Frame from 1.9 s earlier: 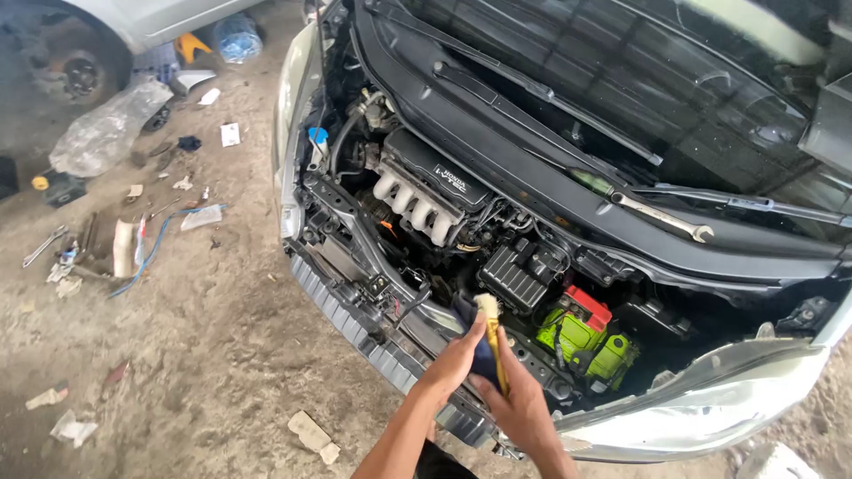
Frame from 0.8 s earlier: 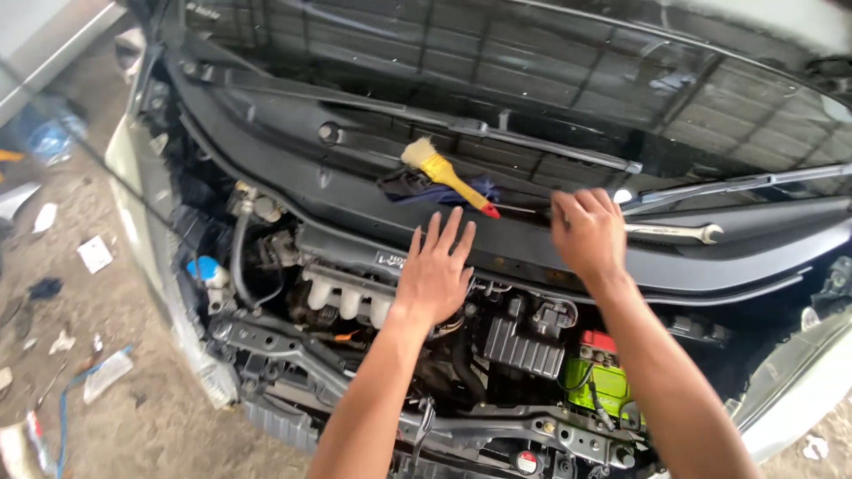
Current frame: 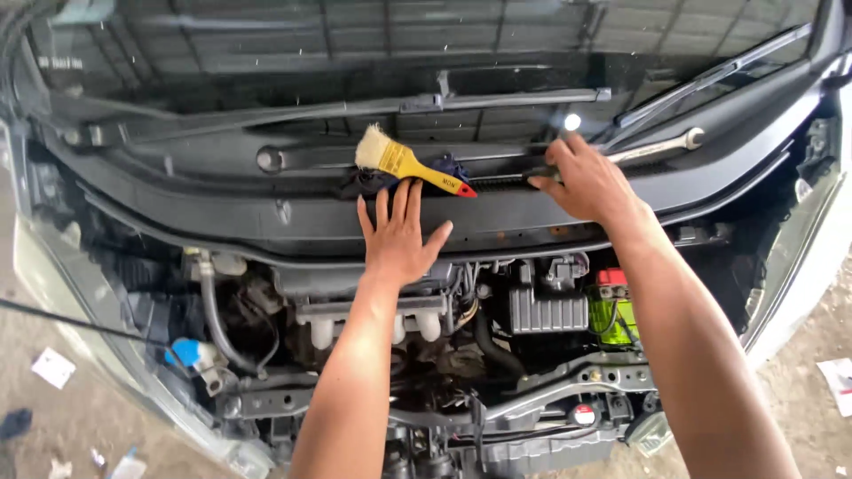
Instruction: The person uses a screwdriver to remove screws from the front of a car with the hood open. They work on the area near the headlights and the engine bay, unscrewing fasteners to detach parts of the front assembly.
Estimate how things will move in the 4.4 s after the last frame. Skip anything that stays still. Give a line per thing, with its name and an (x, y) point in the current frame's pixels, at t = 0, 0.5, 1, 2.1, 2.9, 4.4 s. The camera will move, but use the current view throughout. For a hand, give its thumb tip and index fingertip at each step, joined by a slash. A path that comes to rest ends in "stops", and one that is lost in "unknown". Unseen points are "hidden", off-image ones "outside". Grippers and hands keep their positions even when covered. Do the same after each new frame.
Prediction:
green-handled screwdriver: (538, 174) (557, 281) (490, 322) (466, 303) stops
left hand: (449, 225)/(417, 186) (446, 235)/(415, 186) (458, 299)/(464, 266) (459, 287)/(466, 274) (461, 289)/(465, 274) (465, 291)/(469, 274)
right hand: (534, 184)/(550, 161) (554, 308)/(572, 290) (483, 340)/(499, 322) (449, 323)/(477, 300) (456, 316)/(486, 298) (462, 317)/(467, 329)

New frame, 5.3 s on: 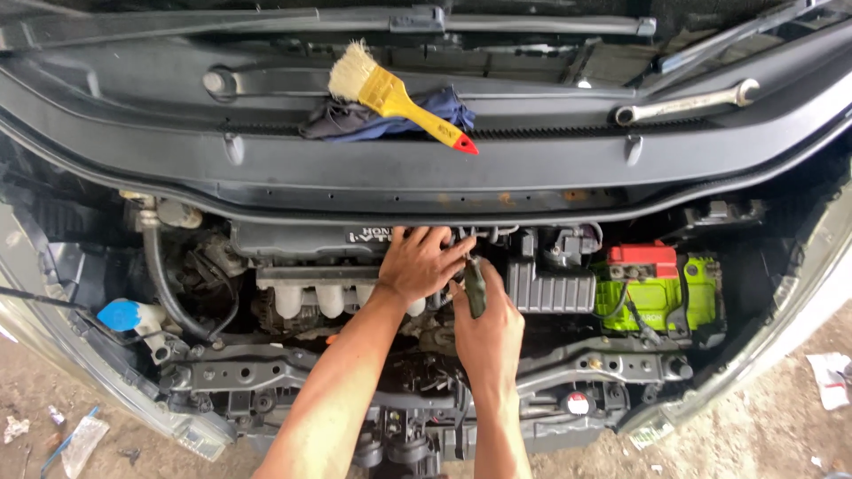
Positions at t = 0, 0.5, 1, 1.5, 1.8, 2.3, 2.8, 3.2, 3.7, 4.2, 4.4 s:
green-handled screwdriver: (471, 274) (500, 297) (478, 270) (478, 277) (478, 276) (478, 276) (469, 276) (475, 274) (534, 309) (539, 267) (533, 263)
left hand: (464, 260)/(471, 240) (472, 261)/(489, 235) (470, 263)/(480, 236) (470, 261)/(481, 238) (470, 260)/(482, 237) (469, 260)/(477, 241) (467, 260)/(475, 242) (468, 261)/(477, 240) (475, 262)/(484, 228) (503, 244)/(507, 225) (503, 242)/(503, 228)
right hand: (459, 284)/(481, 262) (493, 320)/(510, 299) (464, 299)/(487, 287) (482, 282)/(484, 274) (465, 297)/(484, 299) (468, 293)/(490, 305) (478, 297)/(460, 312) (467, 287)/(458, 309) (537, 339)/(547, 317) (534, 278)/(549, 270) (523, 282)/(545, 282)

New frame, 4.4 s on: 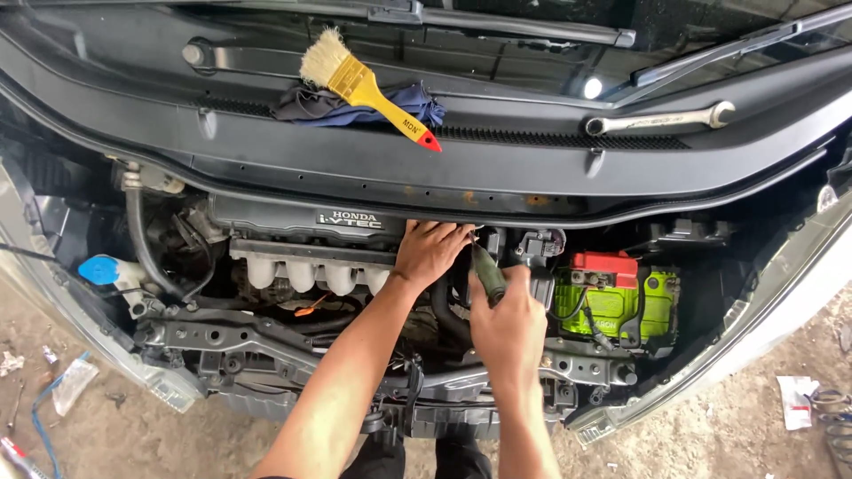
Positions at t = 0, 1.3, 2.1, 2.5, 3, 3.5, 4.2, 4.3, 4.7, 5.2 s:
green-handled screwdriver: (483, 262) (485, 285) (502, 280) (508, 282) (504, 279) (504, 286) (507, 284) (507, 284) (483, 318) (468, 313)
left hand: (470, 238)/(471, 224) (472, 253)/(481, 235) (506, 250)/(501, 232) (497, 247)/(487, 230) (496, 249)/(482, 231) (500, 247)/(488, 235) (500, 245)/(494, 229) (502, 250)/(494, 232) (461, 293)/(461, 269) (457, 288)/(457, 263)
right hand: (471, 279)/(494, 281) (496, 303)/(476, 323) (487, 307)/(517, 296) (491, 305)/(523, 295) (505, 296)/(505, 322) (481, 306)/(521, 289) (500, 295)/(518, 281) (501, 301)/(514, 285) (484, 339)/(495, 314) (467, 329)/(481, 308)

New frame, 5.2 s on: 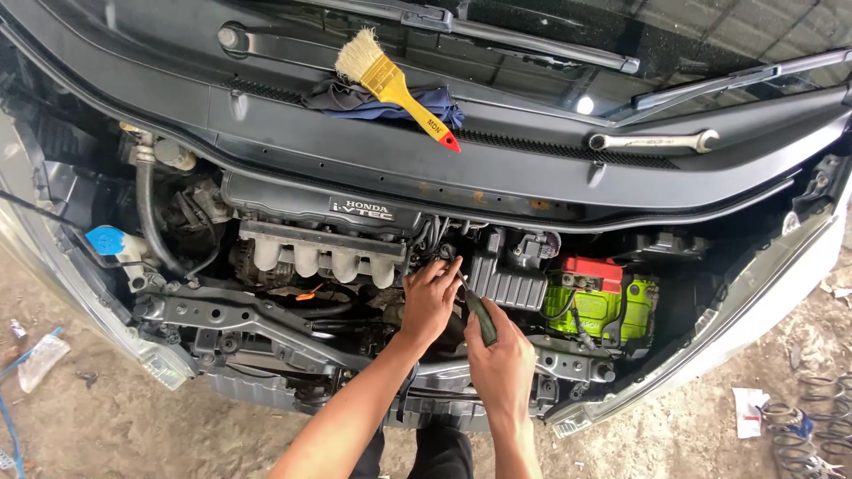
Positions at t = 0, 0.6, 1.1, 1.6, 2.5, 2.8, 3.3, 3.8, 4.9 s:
green-handled screwdriver: (474, 303) (469, 237) (460, 237) (466, 242) (468, 245) (474, 250) (474, 247) (482, 243) (486, 301)
left hand: (458, 282)/(460, 259) (454, 252)/(458, 246) (452, 247)/(452, 249) (454, 250)/(454, 252) (456, 250)/(453, 251) (459, 252)/(456, 250) (459, 250)/(454, 251) (454, 250)/(453, 249) (454, 261)/(450, 260)
right hand: (474, 318)/(485, 300) (464, 228)/(493, 248) (465, 220)/(484, 215) (469, 235)/(492, 222) (469, 248)/(486, 227) (472, 262)/(489, 236) (472, 243)/(489, 225) (471, 240)/(493, 230) (475, 315)/(495, 316)

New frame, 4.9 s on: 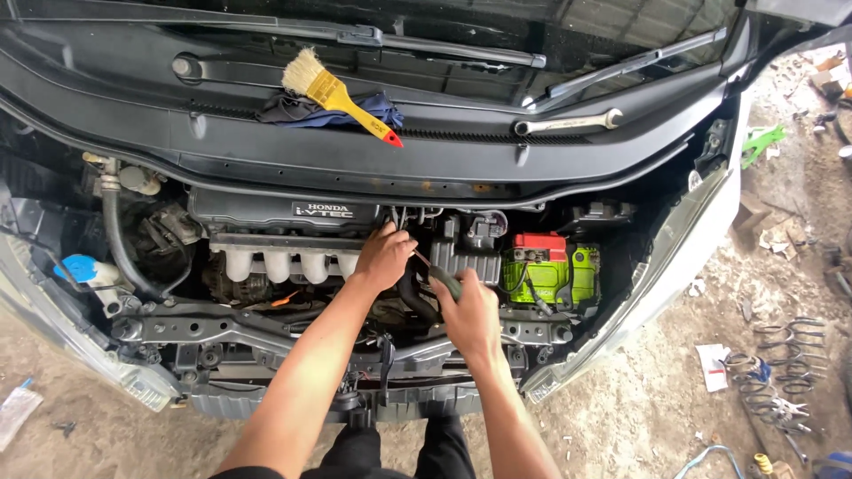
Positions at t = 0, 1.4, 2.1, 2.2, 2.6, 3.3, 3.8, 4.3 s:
green-handled screwdriver: (438, 274) (530, 239) (535, 234) (531, 241) stops
left hand: (413, 250)/(409, 250) (481, 236)/(474, 229) (486, 249)/(482, 252) (477, 243)/(477, 259) (479, 240)/(480, 241) (481, 240)/(481, 253) (485, 243)/(483, 259) (479, 239)/(476, 231)
right hand: (429, 287)/(449, 287) (520, 241)/(530, 230) (526, 234)/(528, 221) (523, 242)/(520, 230) (530, 249)/(530, 226) (524, 248)/(522, 221) (526, 244)/(520, 230) (535, 248)/(534, 232)

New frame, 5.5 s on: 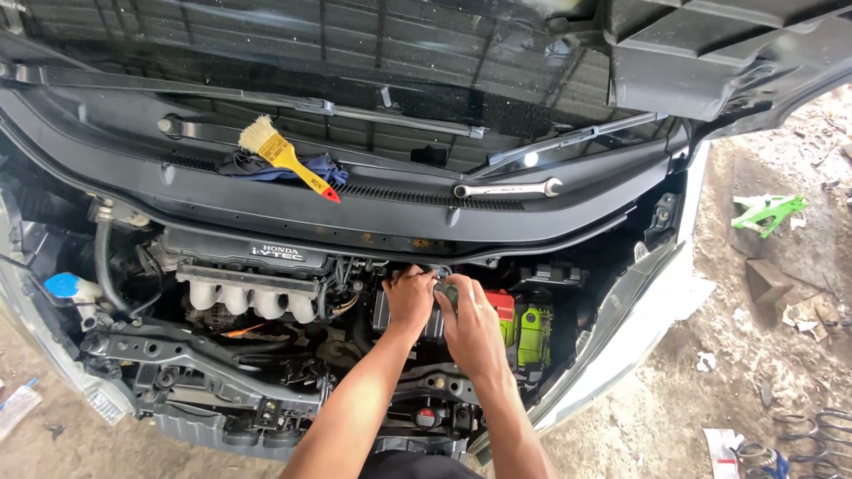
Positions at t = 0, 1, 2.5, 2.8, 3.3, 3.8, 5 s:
green-handled screwdriver: (446, 290) (451, 300) (467, 341) (483, 328) (491, 292) (504, 272) (488, 274)
left hand: (433, 281)/(435, 275) (430, 283)/(435, 278) (445, 301)/(444, 290) (465, 292)/(462, 277) (471, 278)/(465, 270) (467, 269)/(460, 276) (457, 271)/(460, 276)
right hand: (439, 296)/(446, 282) (439, 312)/(452, 286) (464, 366)/(470, 335) (482, 355)/(489, 325) (494, 309)/(493, 285) (492, 267)/(502, 269) (474, 277)/(493, 258)

